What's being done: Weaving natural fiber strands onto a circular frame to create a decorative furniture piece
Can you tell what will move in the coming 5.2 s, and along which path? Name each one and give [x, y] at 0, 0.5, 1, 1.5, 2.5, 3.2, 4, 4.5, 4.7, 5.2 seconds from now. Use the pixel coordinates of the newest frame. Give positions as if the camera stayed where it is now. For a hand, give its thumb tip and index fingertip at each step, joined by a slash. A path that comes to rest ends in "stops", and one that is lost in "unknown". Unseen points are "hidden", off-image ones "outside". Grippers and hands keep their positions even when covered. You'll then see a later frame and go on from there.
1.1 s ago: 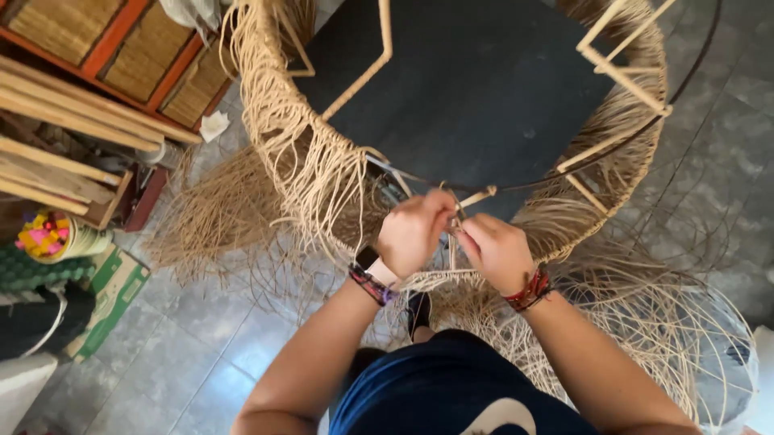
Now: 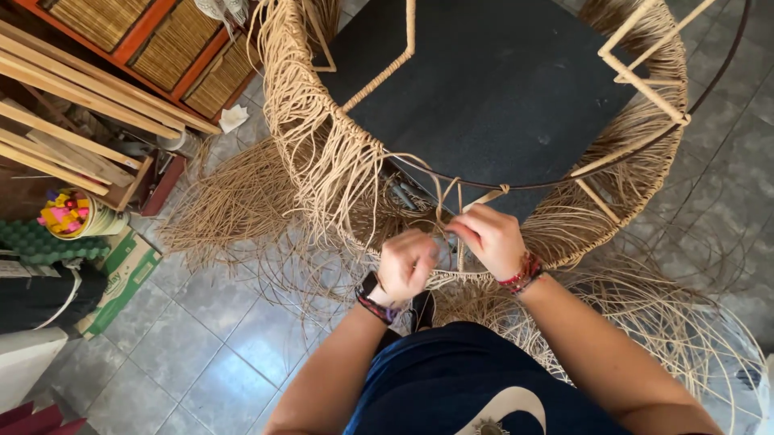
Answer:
tan fiber strand: [440, 217] [440, 222] [434, 226] [432, 227] [435, 226] [439, 224] [435, 220] [437, 221] [447, 209] [450, 179]
left hand: [433, 248]/[436, 262] [456, 280]/[457, 293] [450, 304]/[450, 317] [444, 278]/[452, 281] [443, 305]/[442, 314] [444, 276]/[453, 275] [422, 309]/[424, 308] [437, 241]/[430, 231] [443, 226]/[440, 221] [439, 146]/[444, 148]

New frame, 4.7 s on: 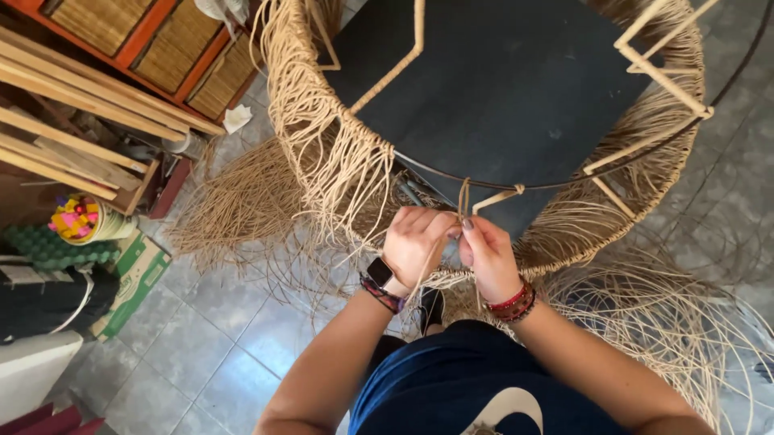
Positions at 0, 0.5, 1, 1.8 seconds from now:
tan fiber strand: [462, 213] [464, 181] [461, 178] [417, 199]
left hand: [459, 231]/[455, 225] [452, 148]/[457, 149] [455, 119]/[451, 123] [394, 285]/[411, 269]
right hand: [468, 222]/[452, 235] [475, 227]/[460, 228] [475, 246]/[460, 253] [438, 184]/[440, 183]

